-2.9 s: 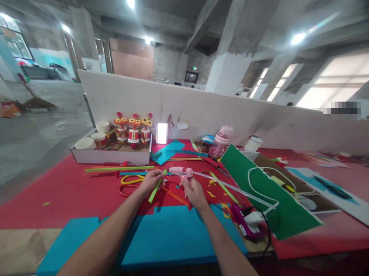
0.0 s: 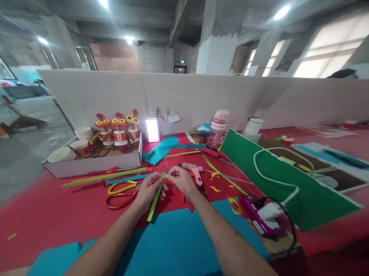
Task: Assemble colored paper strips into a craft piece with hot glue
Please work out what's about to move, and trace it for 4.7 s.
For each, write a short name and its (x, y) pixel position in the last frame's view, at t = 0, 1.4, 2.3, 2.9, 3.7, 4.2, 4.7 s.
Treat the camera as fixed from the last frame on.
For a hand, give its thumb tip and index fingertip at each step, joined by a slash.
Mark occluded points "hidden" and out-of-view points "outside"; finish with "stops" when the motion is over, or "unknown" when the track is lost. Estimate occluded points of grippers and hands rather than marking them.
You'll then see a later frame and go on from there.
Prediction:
lime green paper strip: (155, 201) (160, 205) (174, 167) (181, 171) (185, 171) stops
orange paper strip: (182, 196) (180, 198) (153, 153) (154, 158) (161, 158) stops
left hand: (166, 178)/(165, 180) (164, 179)/(165, 177) (154, 170)/(153, 171) (161, 174)/(160, 176) (155, 175)/(157, 176) (158, 173)/(159, 172) (160, 174)/(160, 174)
right hand: (165, 174)/(169, 176) (166, 177)/(165, 180) (160, 175)/(159, 172) (161, 176)/(161, 179) (166, 172)/(167, 178) stops

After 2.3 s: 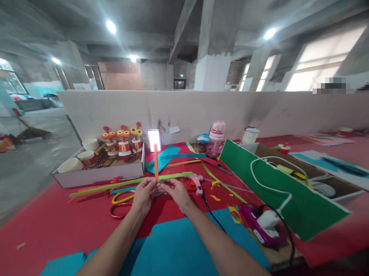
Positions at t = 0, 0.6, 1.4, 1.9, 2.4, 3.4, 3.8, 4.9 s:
lime green paper strip: (175, 176) (182, 180) (186, 180) stops
orange paper strip: (156, 163) (156, 168) (163, 167) stops
left hand: (157, 179)/(155, 180) (164, 183)/(162, 185) (158, 184)/(160, 185) (161, 182)/(161, 181) (162, 183)/(162, 183) (163, 183)/(163, 183) (162, 184)/(161, 184) (164, 186)/(163, 181)
right hand: (162, 184)/(161, 181) (164, 184)/(163, 187) (168, 181)/(169, 187) stops

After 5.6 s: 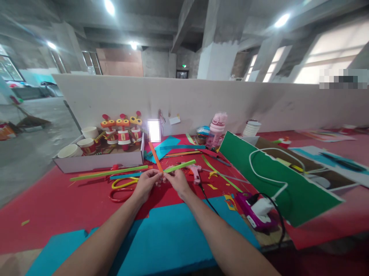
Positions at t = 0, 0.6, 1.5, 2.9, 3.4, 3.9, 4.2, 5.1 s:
lime green paper strip: (180, 166) (177, 165) (151, 190) (146, 177) (148, 169) stops
orange paper strip: (156, 156) (155, 156) (158, 158) (170, 154) (169, 156) (171, 158) (169, 159) (174, 160)

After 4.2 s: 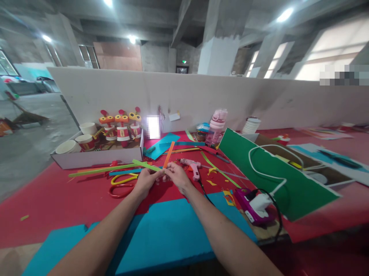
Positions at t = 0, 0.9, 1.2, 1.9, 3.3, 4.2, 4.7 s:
lime green paper strip: (147, 166) (147, 165) (147, 166) (175, 184) (178, 162) (171, 165) (159, 168)
orange paper strip: (169, 155) (174, 157) (174, 156) (173, 154) (155, 155) stops

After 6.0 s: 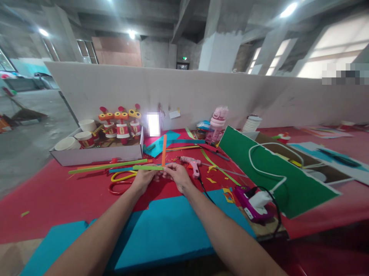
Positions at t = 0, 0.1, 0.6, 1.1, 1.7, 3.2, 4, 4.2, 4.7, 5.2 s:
lime green paper strip: (148, 168) (148, 163) (145, 166) (150, 162) (158, 154) (159, 151) (156, 150) (158, 150) stops
orange paper strip: (164, 150) (166, 151) (165, 151) (171, 149) (178, 151) (181, 158) (177, 156) (180, 160) (152, 174) (165, 178)
right hand: (164, 167)/(165, 168) (165, 166)/(167, 168) (163, 166)/(164, 169) (165, 164)/(167, 167) (166, 163)/(169, 164) (165, 164)/(166, 165) (184, 153)/(182, 157) (167, 164)/(167, 165) stops

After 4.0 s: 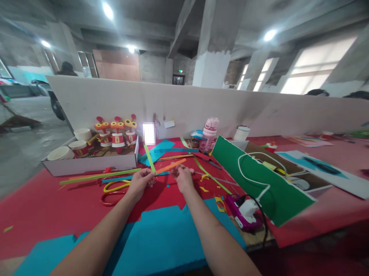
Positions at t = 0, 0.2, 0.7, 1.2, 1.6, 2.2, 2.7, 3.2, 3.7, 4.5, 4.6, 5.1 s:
lime green paper strip: (150, 159) (152, 159) (155, 159) (155, 159) (155, 160) (166, 156) (167, 161) (168, 161) (167, 162) (172, 168) stops
orange paper strip: (171, 166) (173, 169) (145, 184) (158, 188) (146, 185) (146, 168) (144, 169) (143, 169) (143, 169) (150, 161) (151, 161) (148, 163)
right hand: (177, 163)/(176, 166) (160, 174)/(160, 174) (160, 174)/(160, 174) (159, 174)/(160, 174) (159, 175)/(159, 174) (161, 171)/(162, 172) (158, 173)/(158, 176) (159, 173)/(158, 176) (158, 175)/(160, 175) stops

